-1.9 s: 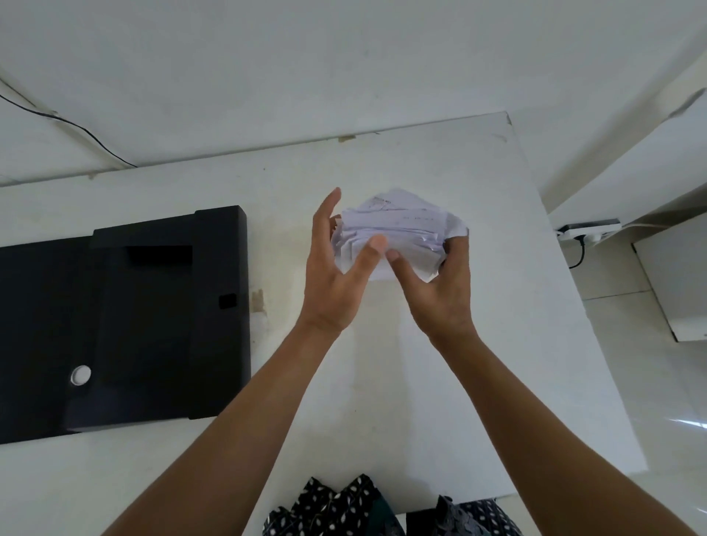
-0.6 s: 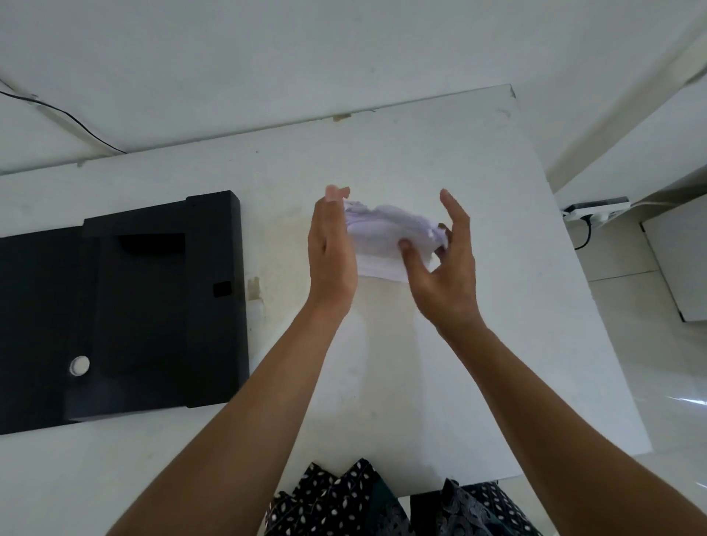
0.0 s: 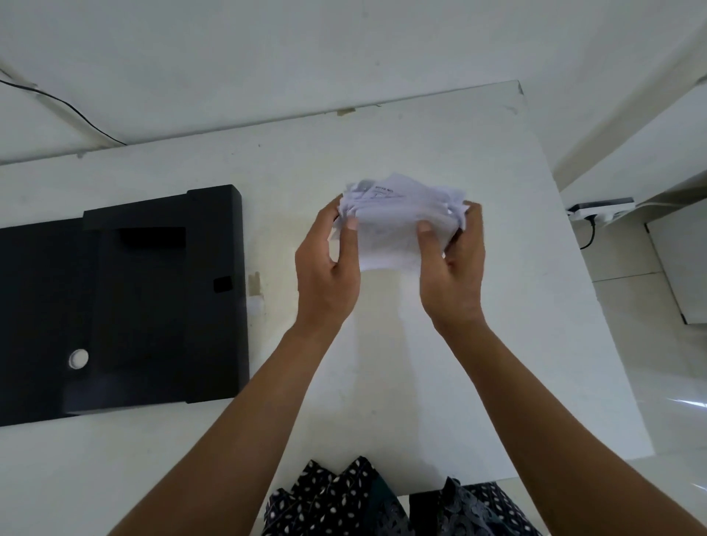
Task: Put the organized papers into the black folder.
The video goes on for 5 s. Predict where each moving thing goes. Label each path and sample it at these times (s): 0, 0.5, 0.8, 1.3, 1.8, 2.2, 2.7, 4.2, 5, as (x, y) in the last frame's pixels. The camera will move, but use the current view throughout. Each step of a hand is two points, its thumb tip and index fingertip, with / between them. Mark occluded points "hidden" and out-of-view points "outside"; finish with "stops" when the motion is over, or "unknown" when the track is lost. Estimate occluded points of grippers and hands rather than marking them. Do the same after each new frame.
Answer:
stack of white papers: (398, 224) (395, 232) (400, 215) (384, 229) (386, 219) (391, 229) (389, 224) (383, 242) (407, 231)
left hand: (351, 218)/(348, 194) (331, 251)/(339, 227) (321, 210)/(344, 217) (345, 198)/(356, 189) (348, 189)/(355, 195) (336, 187)/(365, 199) (359, 233)/(359, 214) (350, 254)/(334, 234) (373, 233)/(377, 230)
right hand: (424, 227)/(432, 216) (418, 228)/(424, 231) (429, 215)/(429, 210) (417, 210)/(415, 225) (427, 198)/(418, 204) (406, 245)/(425, 214) (415, 233)/(433, 212) (428, 258)/(430, 246) (412, 241)/(435, 203)

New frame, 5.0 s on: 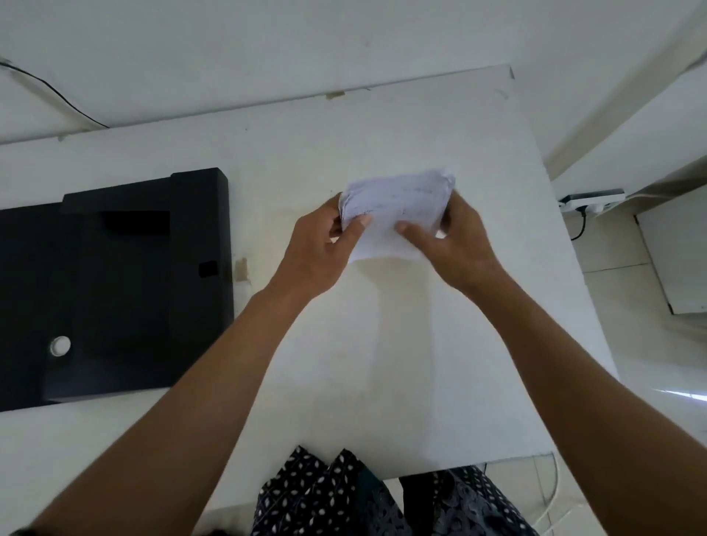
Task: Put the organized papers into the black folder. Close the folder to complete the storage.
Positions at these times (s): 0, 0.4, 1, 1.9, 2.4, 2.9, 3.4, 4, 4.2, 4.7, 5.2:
stack of white papers: (394, 213) (376, 216) (386, 220) (142, 228) (109, 298) (163, 268) (160, 272) (156, 279) (155, 287) stops
left hand: (360, 215)/(364, 212) (341, 219)/(353, 212) (348, 238)/(354, 248) (99, 261)/(124, 276) (58, 312)/(81, 324) (140, 278)/(152, 291) (136, 277)/(133, 271) (126, 263)/(149, 277) (89, 274)/(92, 262) outside outside
right hand: (399, 223)/(423, 185) (400, 236)/(400, 232) (410, 251)/(412, 253) (202, 273)/(209, 278) (203, 294)/(230, 274) (216, 284)/(232, 273) (215, 286)/(232, 271) (214, 287)/(232, 271) (192, 282)/(216, 248) outside outside

